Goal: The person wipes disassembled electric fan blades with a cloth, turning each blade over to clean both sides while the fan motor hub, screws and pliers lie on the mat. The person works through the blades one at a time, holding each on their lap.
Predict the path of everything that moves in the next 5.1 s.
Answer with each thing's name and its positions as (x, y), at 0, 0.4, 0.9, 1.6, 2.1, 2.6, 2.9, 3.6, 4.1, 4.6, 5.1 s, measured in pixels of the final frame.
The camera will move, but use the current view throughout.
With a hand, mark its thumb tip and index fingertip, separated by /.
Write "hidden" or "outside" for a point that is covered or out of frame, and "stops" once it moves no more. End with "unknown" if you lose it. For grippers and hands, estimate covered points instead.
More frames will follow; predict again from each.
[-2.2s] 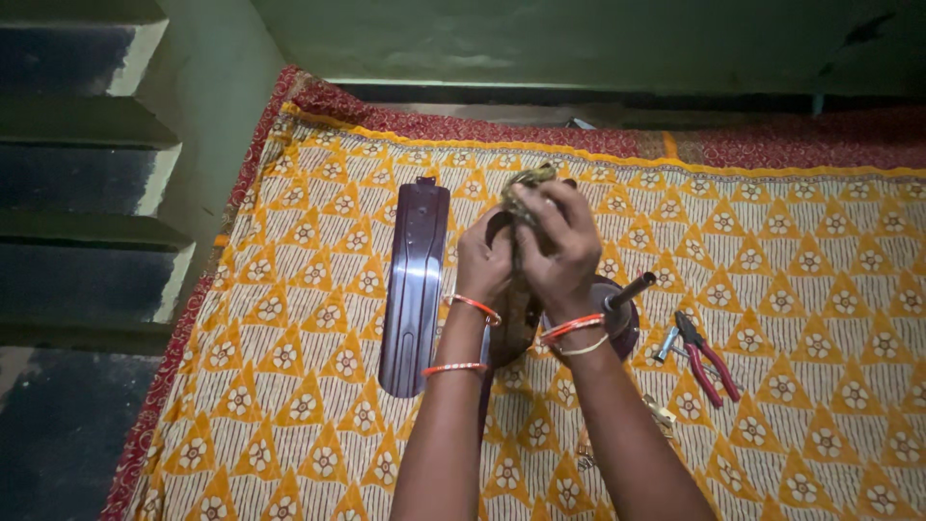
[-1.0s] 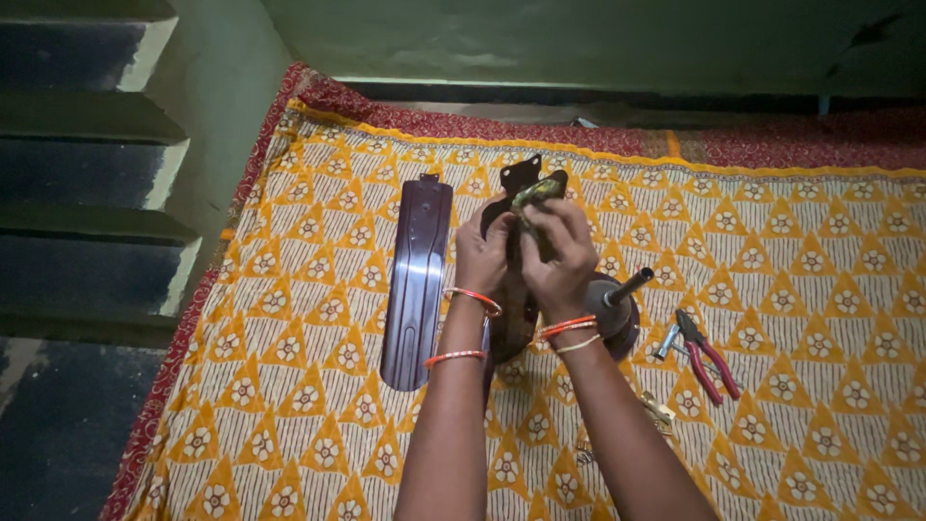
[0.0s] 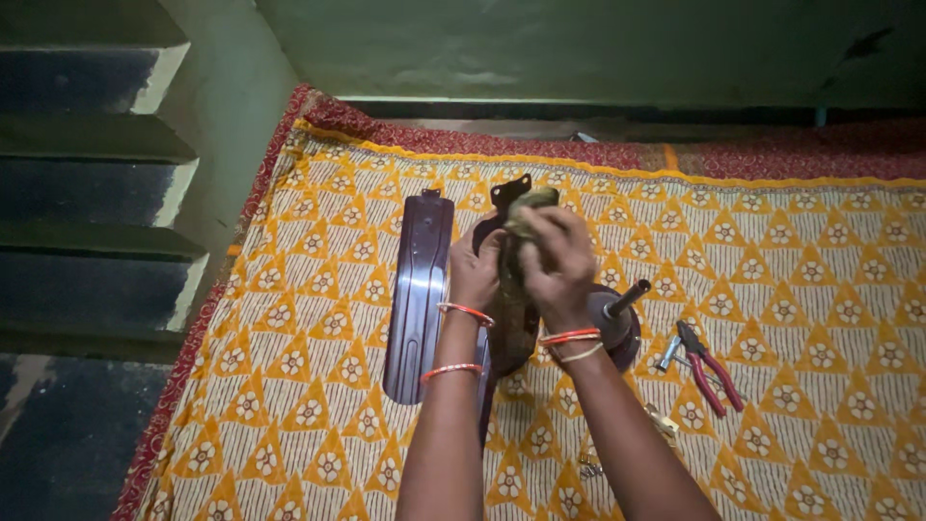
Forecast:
crumpled olive-green cloth: (527, 211) (523, 205) (518, 224) (503, 245) (513, 276) (506, 227) (514, 211) (525, 260) (535, 235) (520, 292) (520, 309)
dark maroon fan blade: (511, 300) (514, 299) (521, 304) (515, 284) (497, 283) (497, 291) (499, 289) (496, 280) (505, 277) (496, 276) (495, 276)
left hand: (504, 231)/(503, 214) (506, 233)/(504, 214) (514, 236)/(517, 217) (497, 276)/(508, 221) (484, 239)/(491, 220) (490, 246)/(494, 231) (492, 246)/(493, 228) (482, 245)/(482, 232) (499, 243)/(496, 224) (482, 241)/(479, 228) (480, 243)/(478, 228)
right hand: (530, 245)/(530, 213) (527, 233)/(524, 203) (519, 242)/(513, 211) (499, 287)/(493, 262) (526, 273)/(516, 256) (502, 261)/(495, 237) (511, 248)/(509, 222) (529, 251)/(526, 230) (543, 233)/(558, 203) (536, 275)/(547, 248) (537, 296)/(542, 271)

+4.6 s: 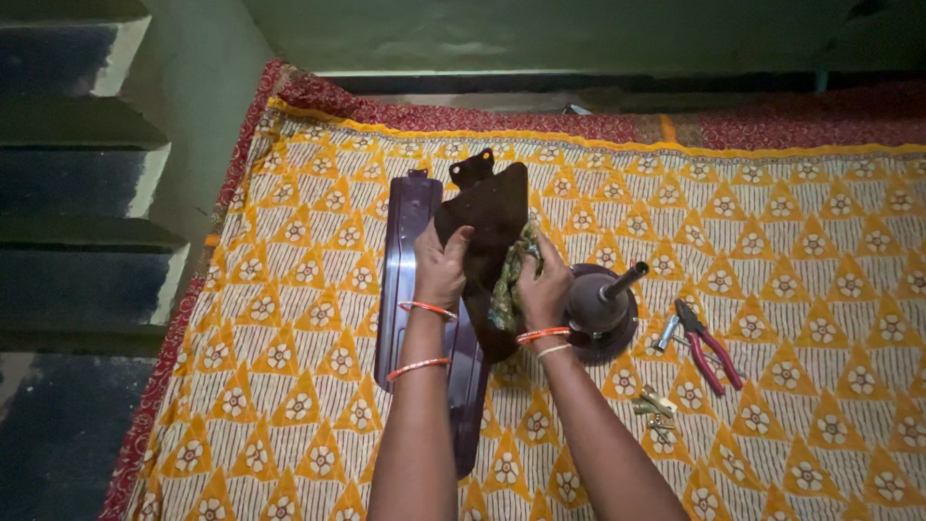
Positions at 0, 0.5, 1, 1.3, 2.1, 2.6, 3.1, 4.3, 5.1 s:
crumpled olive-green cloth: (514, 275) (514, 292) (515, 337) (517, 291) (486, 266) (476, 310) (486, 333) (500, 337) (484, 324)
left hand: (472, 224)/(469, 210) (470, 227)/(467, 211) (471, 227)/(469, 212) (470, 227)/(469, 211) (466, 224)/(475, 205) (455, 224)/(452, 201) (458, 225)/(461, 213) (460, 226)/(460, 210) (472, 226)/(472, 213)
right hand: (529, 257)/(541, 229) (531, 278)/(536, 252) (533, 315)/(533, 294) (529, 287)/(542, 262) (478, 295)/(474, 281) (479, 330)/(477, 315) (489, 348)/(492, 341) (512, 321)/(518, 311) (485, 325)/(489, 312)

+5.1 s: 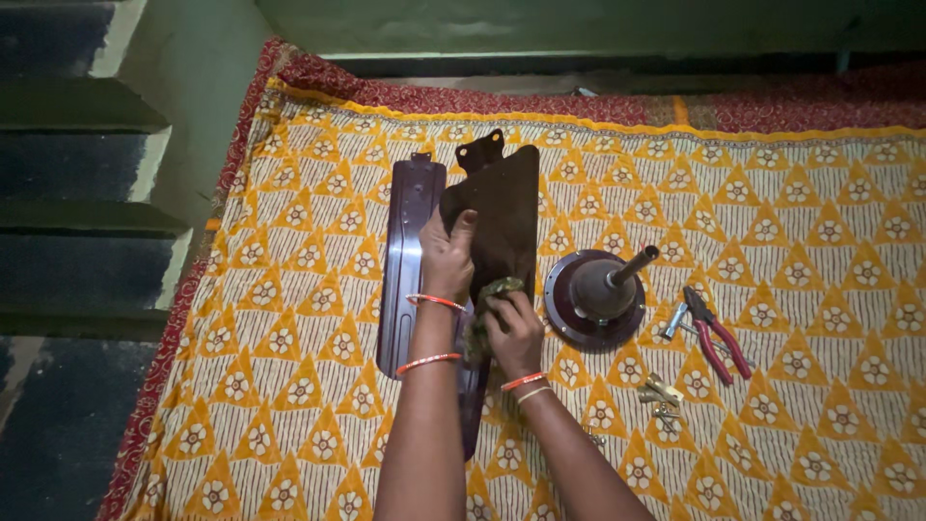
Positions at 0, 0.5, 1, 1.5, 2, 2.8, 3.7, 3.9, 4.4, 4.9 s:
crumpled olive-green cloth: (488, 311) (496, 355) (513, 288) (514, 338) (480, 322) (491, 323) (504, 318) (508, 322) (505, 311) (530, 289)
dark maroon fan blade: (499, 250) (496, 253) (501, 248) (496, 248) (495, 246) (500, 247) (499, 239) (498, 238) (486, 237) (475, 209)
left hand: (475, 210)/(476, 197) (470, 212)/(469, 197) (479, 209)/(480, 195) (472, 210)/(473, 196) (468, 209)/(465, 191) (481, 225)/(478, 208) (498, 253)/(493, 247) (501, 275)/(496, 270) (491, 292)/(482, 294) (490, 265)/(480, 262)
right hand: (488, 312)/(492, 299) (502, 335)/(505, 321) (525, 276)/(532, 266) (526, 314)/(533, 306) (489, 308)/(499, 299) (493, 327)/(504, 315) (501, 328)/(509, 309) (505, 332)/(513, 312) (495, 327)/(502, 312) (535, 285)/(545, 267)

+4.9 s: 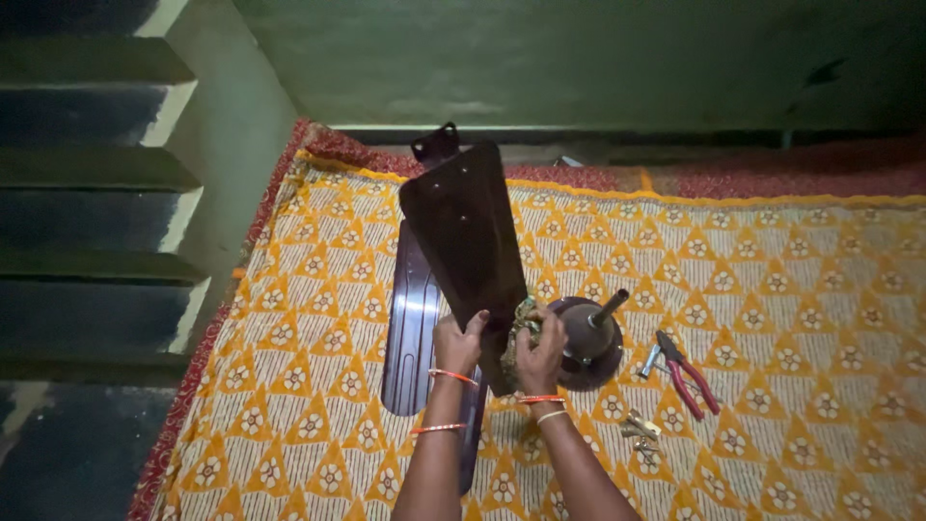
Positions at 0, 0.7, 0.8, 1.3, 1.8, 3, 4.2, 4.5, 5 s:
crumpled olive-green cloth: (521, 331) (515, 322) (512, 336) (525, 353) (522, 357) (497, 364) (512, 403) (504, 407) (480, 400)
dark maroon fan blade: (472, 260) (472, 220) (464, 219) (436, 206) (441, 178) (455, 200) (402, 257) (411, 247) (421, 267)
left hand: (485, 310)/(476, 307) (494, 291)/(485, 291) (490, 289)/(478, 286) (476, 269)/(445, 258) (478, 252)/(456, 252) (485, 261)/(449, 257) (441, 311)/(424, 315) (446, 311)/(421, 302) (443, 358)/(430, 349)
right hand: (525, 328)/(533, 312) (531, 310)/(535, 276) (530, 309)/(534, 278) (535, 326)/(539, 291) (536, 328)/(545, 301) (495, 355)/(482, 345) (482, 369)/(490, 361) (477, 374)/(485, 352) (462, 356)/(473, 338)

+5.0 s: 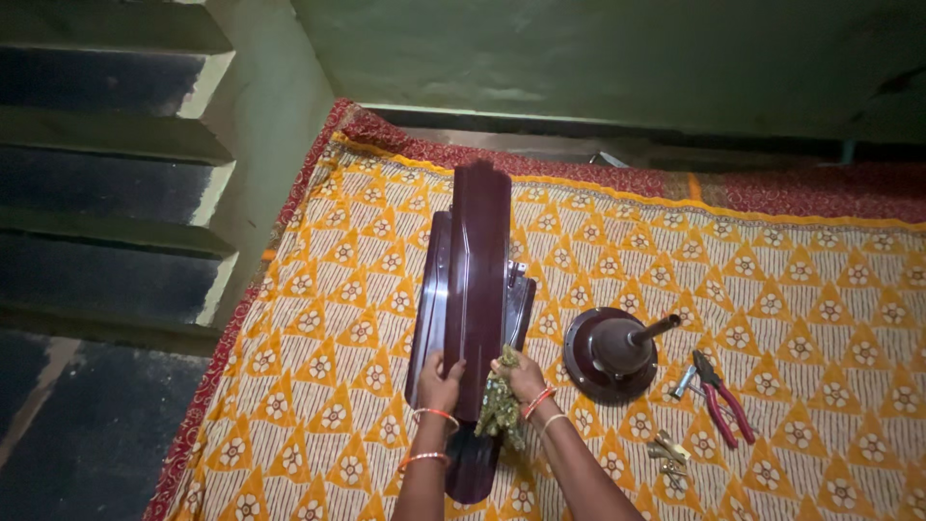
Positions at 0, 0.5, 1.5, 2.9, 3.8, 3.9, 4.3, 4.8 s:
crumpled olive-green cloth: (499, 401) (485, 408) (512, 417) (508, 430) (533, 344) (537, 339) (545, 339) (583, 261)
dark maroon fan blade: (477, 289) (456, 309) (442, 306) stops
dark maroon fan blade: (515, 330) (515, 330) (515, 330) (494, 354) (527, 272) (527, 270) (544, 279) (546, 292)
left hand: (466, 356)/(452, 344) (453, 371)/(435, 352) (410, 380)/(402, 368) (470, 439)/(450, 418) (504, 259)/(483, 249) (502, 224)/(492, 211) (522, 218)/(515, 209) (536, 225)/(536, 204)
right hand: (485, 355)/(497, 337) (467, 355)/(477, 342) (512, 389)/(513, 384) (509, 391)/(514, 389) (533, 332)/(537, 308) (535, 323)/(539, 303) (549, 326)/(558, 296) (606, 246)/(611, 218)

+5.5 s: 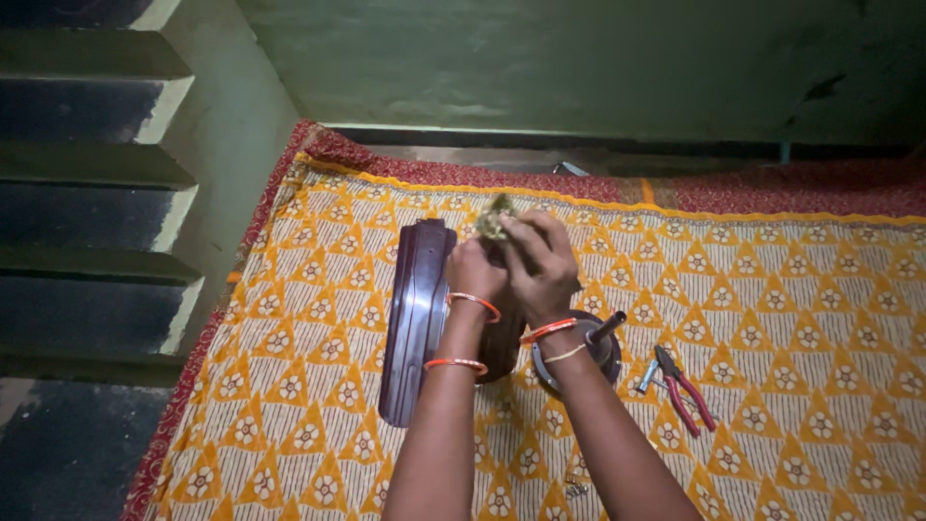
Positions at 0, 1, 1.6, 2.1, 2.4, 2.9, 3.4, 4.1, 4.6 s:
crumpled olive-green cloth: (495, 220) (513, 229) (516, 258) (523, 255) (523, 254) (519, 256) (517, 254) (518, 283) (512, 294)
dark maroon fan blade: (503, 316) (503, 311) (495, 315) (494, 312) (492, 309) (492, 309) stops
left hand: (502, 246)/(497, 239) (498, 248)/(503, 228) (487, 249)/(493, 232) (489, 249)/(493, 233) (483, 251)/(490, 233) stops
right hand: (508, 241)/(511, 218) (522, 250)/(529, 227) (525, 262)/(533, 233) (522, 270)/(527, 246) (525, 267)/(523, 238) (519, 268)/(521, 245) (514, 275)/(512, 251) (529, 255)/(534, 233) (525, 263)/(532, 248)

